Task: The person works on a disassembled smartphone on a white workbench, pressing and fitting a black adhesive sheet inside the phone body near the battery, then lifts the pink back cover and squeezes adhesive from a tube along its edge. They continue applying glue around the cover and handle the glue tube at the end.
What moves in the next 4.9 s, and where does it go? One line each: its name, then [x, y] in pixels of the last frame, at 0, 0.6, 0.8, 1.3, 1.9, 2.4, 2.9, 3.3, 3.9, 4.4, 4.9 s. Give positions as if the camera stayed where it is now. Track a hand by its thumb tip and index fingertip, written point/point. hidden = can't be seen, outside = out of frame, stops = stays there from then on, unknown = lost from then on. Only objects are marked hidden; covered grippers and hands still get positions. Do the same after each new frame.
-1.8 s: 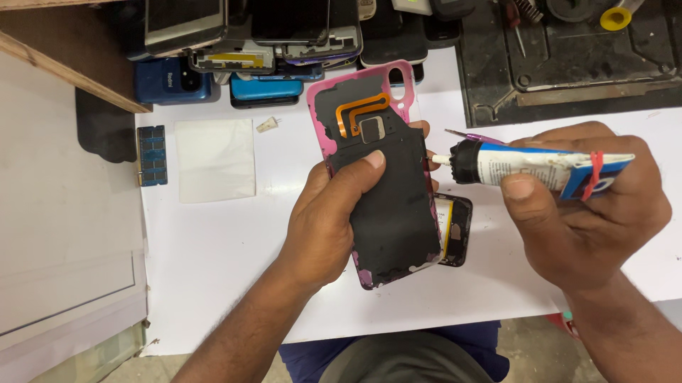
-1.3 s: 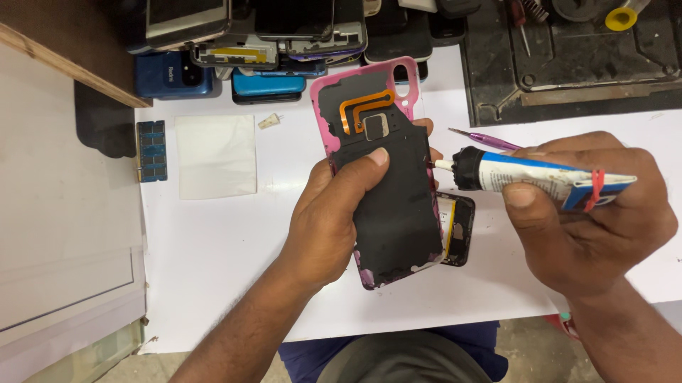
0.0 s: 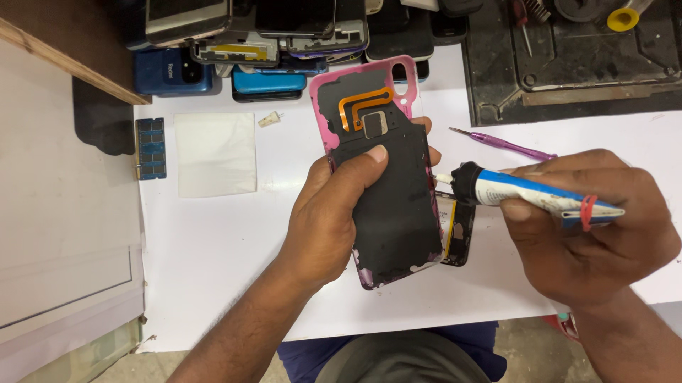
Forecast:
pink phone back cover with black lining: [380, 173] [379, 172] [379, 172] [374, 167] [374, 166] [366, 159] [361, 157] [363, 157] [354, 154] [344, 151] [340, 146]
blue and white glue tube: [530, 195] [528, 208] [530, 212] [528, 226] [531, 232] [533, 250] [528, 254] [508, 259] [476, 267] [452, 272] [453, 264]
left hand: [374, 151]/[420, 129] [373, 150]/[419, 127] [373, 149]/[418, 127] [364, 142]/[412, 122] [361, 139]/[408, 119] [348, 134]/[392, 106] [342, 134]/[390, 101] [344, 134]/[393, 102] [318, 118]/[391, 100] [264, 118]/[383, 106] [245, 123]/[381, 95]
right hand: [509, 199]/[552, 178] [508, 204]/[552, 183] [509, 208]/[552, 188] [509, 220]/[549, 205] [511, 223]/[550, 207] [519, 241]/[555, 224] [509, 246]/[545, 222] [489, 253]/[529, 228] [460, 264]/[495, 235] [436, 269]/[463, 241] [435, 263]/[465, 233]

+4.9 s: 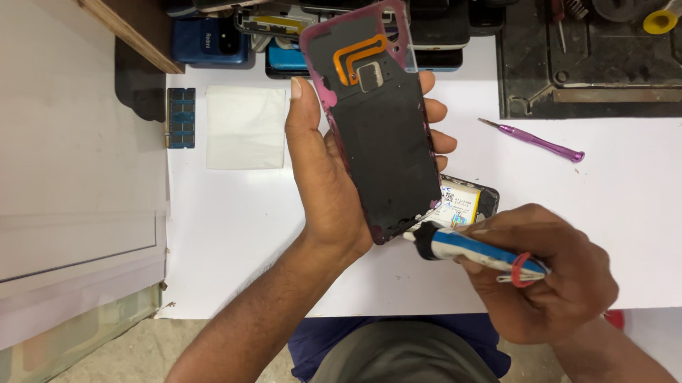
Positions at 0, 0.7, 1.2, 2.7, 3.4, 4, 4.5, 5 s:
pink phone back cover with black lining: [377, 126] [395, 137] [410, 145] [424, 160] [434, 167] stops
blue and white glue tube: [477, 251] [456, 238] [463, 212] [503, 152] [551, 107] [578, 81] [598, 78] [601, 82]
left hand: [287, 93]/[422, 78] [332, 88]/[441, 102] [354, 91]/[454, 113] [377, 103]/[466, 127] [391, 110]/[473, 145] [395, 115]/[476, 147] [389, 117]/[474, 149] [382, 118]/[474, 150]
right hand: [459, 250]/[493, 221] [444, 242]/[474, 213] [443, 217]/[475, 187] [474, 155]/[514, 138] [511, 108]/[551, 85] [546, 76]/[547, 75] [564, 79]/[561, 79] [574, 82]/[574, 85]

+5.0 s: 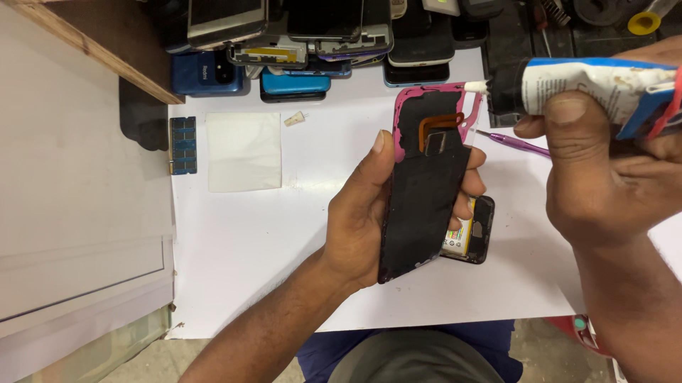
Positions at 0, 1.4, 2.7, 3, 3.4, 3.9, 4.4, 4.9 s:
pink phone back cover with black lining: [425, 184] [426, 183] [416, 177] [416, 177] [412, 174] [408, 171] [404, 169] [398, 166]
blue and white glue tube: [586, 90] [614, 98] [583, 154] [584, 152] [567, 168] [549, 192] [539, 220] [536, 240]
left hand: [373, 136]/[468, 161] [362, 132]/[470, 165] [350, 123]/[451, 136] [348, 125]/[450, 140] [346, 121]/[447, 127] [340, 117]/[438, 120] [336, 118]/[437, 117] [328, 113]/[426, 109]
right hand: [558, 92]/[560, 94] [604, 111]/[588, 110] [556, 153]/[583, 146] [551, 153]/[586, 147] [542, 173]/[583, 151] [529, 189]/[574, 169] [518, 222]/[558, 201] [514, 239]/[556, 218]

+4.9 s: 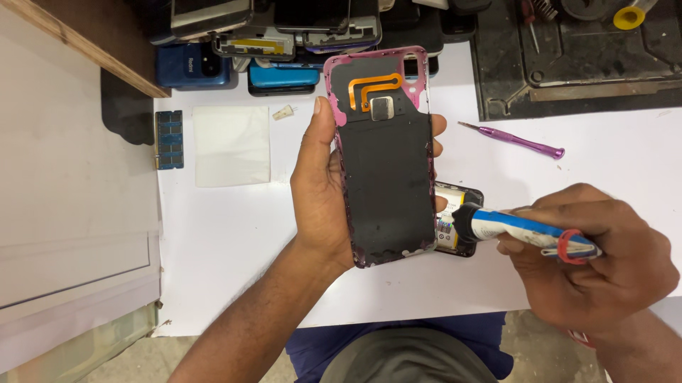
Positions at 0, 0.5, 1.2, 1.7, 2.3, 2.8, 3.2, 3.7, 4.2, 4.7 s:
pink phone back cover with black lining: [384, 157] [382, 156] [373, 151] [372, 151] [372, 150] [372, 150] [372, 151] [372, 151] [399, 166] [412, 180]
blue and white glue tube: [519, 230] [516, 229] [498, 251] [499, 251] [456, 263] [460, 263] [453, 268] [431, 256] [542, 136] [520, 96]
left hand: [313, 105]/[410, 100] [311, 102]/[410, 106] [300, 100]/[411, 111] [297, 101]/[409, 104] [297, 98]/[416, 107] [296, 102]/[418, 108] [298, 99]/[419, 114] [302, 99]/[419, 115] [338, 109]/[445, 138] [360, 126]/[453, 150]
right hand: [498, 230]/[538, 208] [494, 231]/[535, 207] [487, 251]/[519, 232] [482, 250]/[519, 228] [450, 262]/[473, 237] [447, 261]/[478, 239] [440, 267]/[474, 242] [421, 255]/[447, 229] [548, 149]/[518, 151] [494, 103]/[522, 87]

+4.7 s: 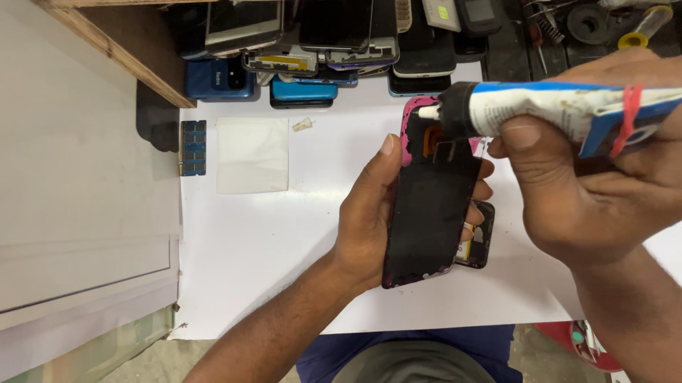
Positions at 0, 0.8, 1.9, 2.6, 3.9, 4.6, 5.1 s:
pink phone back cover with black lining: [434, 193] [436, 194] [424, 181] [272, 152] [273, 164] stops
blue and white glue tube: [546, 114] [545, 113] [602, 84] [571, 136] [532, 147] [525, 140] [449, 134]
small white glue cap: [303, 124] [303, 124] [303, 124] [303, 124] hidden [411, 153] [462, 136]
left hand: [383, 140]/[472, 165] [386, 143]/[474, 161] [355, 123]/[471, 155] [188, 148]/[246, 125] [313, 133]/[299, 120] [465, 155]/[469, 123] [429, 103]/[479, 101]
right hand: [520, 121]/[547, 106] [519, 120]/[548, 106] [620, 92]/[599, 105] [612, 117]/[582, 139] [578, 131]/[538, 148] [548, 156]/[511, 144] [469, 180]/[474, 148]

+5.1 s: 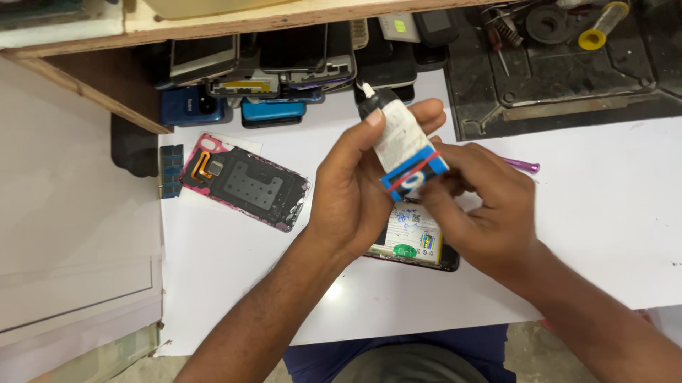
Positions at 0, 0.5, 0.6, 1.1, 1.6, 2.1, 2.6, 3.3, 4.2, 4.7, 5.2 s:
blue and white glue tube: [401, 144] [392, 139] [391, 143] [412, 167] [410, 172] [411, 175] [411, 178] [412, 177] [426, 158] [430, 167] [427, 184]
small white glue cap: [416, 144] [461, 125] [483, 114] [491, 154] [501, 164] [496, 166] [457, 174] [453, 176] [476, 145] [489, 139] [483, 177]
left hand: [372, 117]/[427, 110] [377, 134]/[402, 114] [390, 140]/[408, 110] [444, 175]/[441, 135] [448, 197]/[438, 138] [448, 198]/[439, 141] [448, 201]/[438, 145] [445, 200]/[440, 145] [415, 163]/[415, 144] [409, 161]/[418, 153] [409, 171]/[417, 163]
right hand: [427, 186]/[428, 155] [464, 138]/[471, 124] [487, 122]/[489, 113] [516, 151]/[512, 149] [527, 151]/[524, 168] [522, 153]/[521, 172] [475, 172]/[479, 173] [463, 163]/[469, 191] [490, 123]/[480, 163] [472, 142]/[443, 138] [434, 215]/[428, 161]

